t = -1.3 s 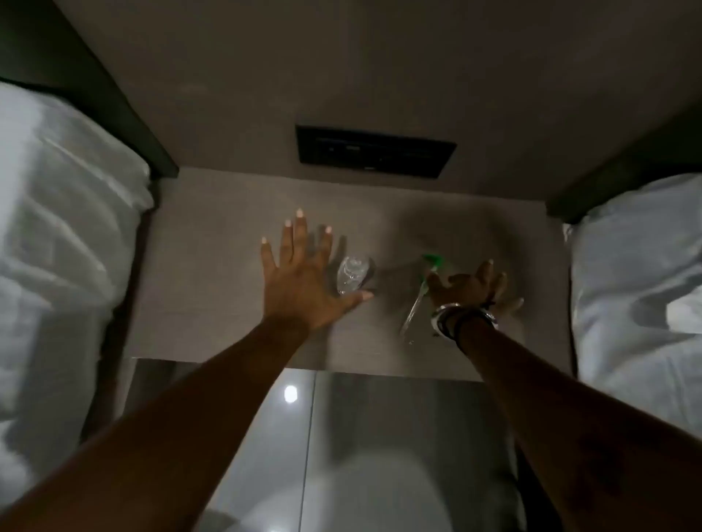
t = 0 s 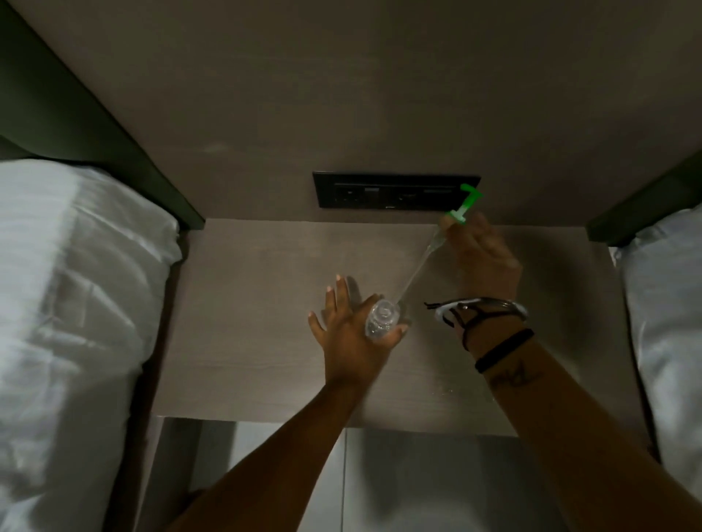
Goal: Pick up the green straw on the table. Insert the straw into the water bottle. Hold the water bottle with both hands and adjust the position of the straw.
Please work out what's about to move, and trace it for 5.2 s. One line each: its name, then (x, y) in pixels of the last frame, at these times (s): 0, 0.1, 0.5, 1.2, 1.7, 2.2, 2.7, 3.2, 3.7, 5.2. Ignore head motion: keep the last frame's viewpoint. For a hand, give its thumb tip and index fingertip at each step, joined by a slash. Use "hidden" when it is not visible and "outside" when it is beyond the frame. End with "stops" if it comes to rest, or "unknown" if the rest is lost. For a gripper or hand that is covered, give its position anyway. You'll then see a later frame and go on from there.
green pump top with clear straw: (449, 229) (447, 221) (384, 299) (385, 306) (387, 306) (390, 310) (387, 310) (385, 307) (386, 305) (388, 290)
small clear plastic bottle: (382, 319) (382, 318) (376, 325) (374, 329) (375, 327) (375, 330) (374, 329) (374, 328) (375, 322) (368, 302)
left hand: (409, 324)/(381, 296) (409, 325)/(380, 295) (397, 322)/(375, 293) (390, 323)/(375, 293) (392, 323)/(380, 294) (393, 324)/(382, 298) (389, 322)/(380, 295) (385, 325)/(378, 316) (393, 319)/(383, 289) (383, 329)/(394, 296)

